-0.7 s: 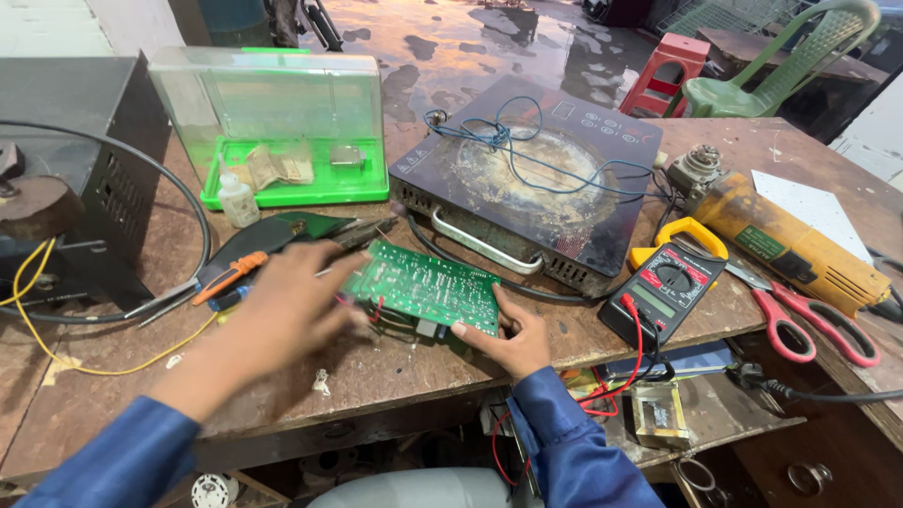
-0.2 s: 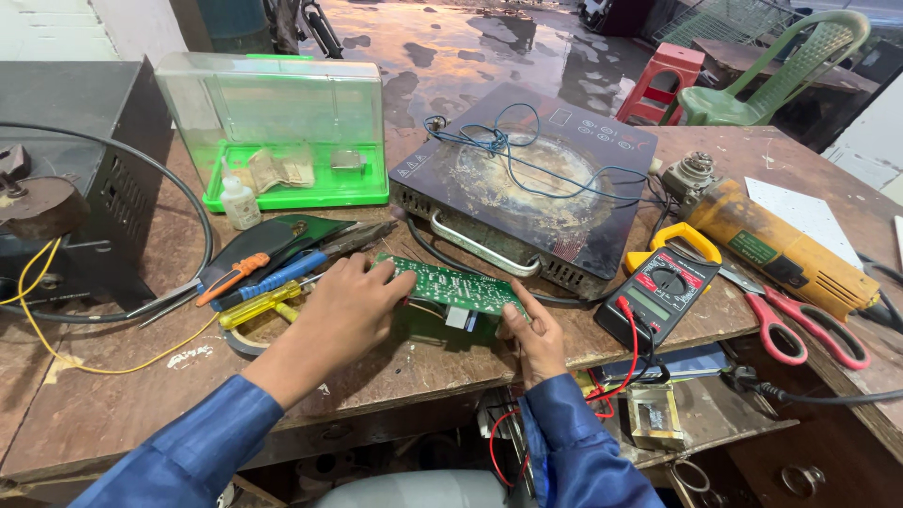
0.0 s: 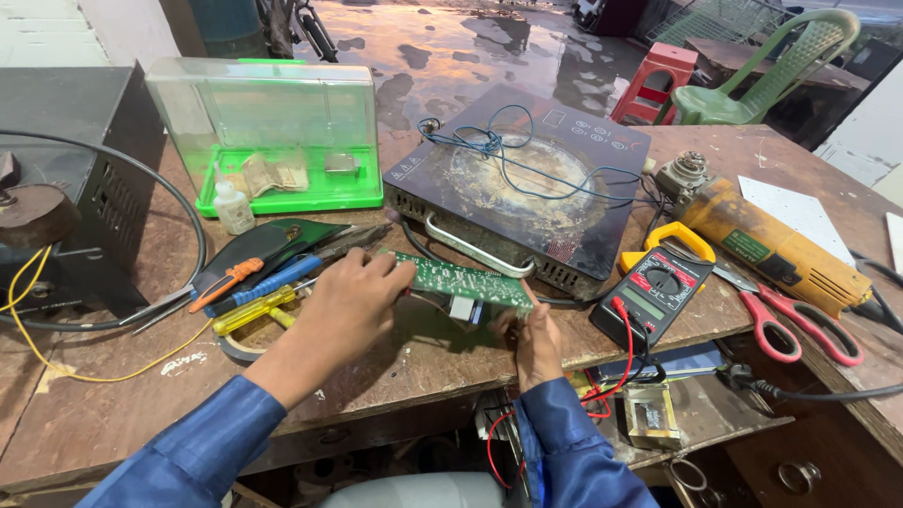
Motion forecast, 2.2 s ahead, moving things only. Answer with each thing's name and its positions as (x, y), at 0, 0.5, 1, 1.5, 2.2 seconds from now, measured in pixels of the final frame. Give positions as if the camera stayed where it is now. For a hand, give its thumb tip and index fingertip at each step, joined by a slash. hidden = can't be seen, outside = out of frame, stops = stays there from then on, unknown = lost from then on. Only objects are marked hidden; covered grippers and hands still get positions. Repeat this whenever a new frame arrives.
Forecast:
green circuit board with wires: (454, 284) (533, 162) (651, 344) (607, 456) (648, 492)
left hand: (383, 303)/(400, 278) (457, 240)/(438, 224) (600, 365)/(585, 349) (564, 470)/(562, 447) (604, 496)/(606, 475)
right hand: (545, 304)/(521, 281) (569, 295)/(516, 281) (597, 357)/(573, 332) (665, 441)/(676, 429) (653, 462)/(643, 451)

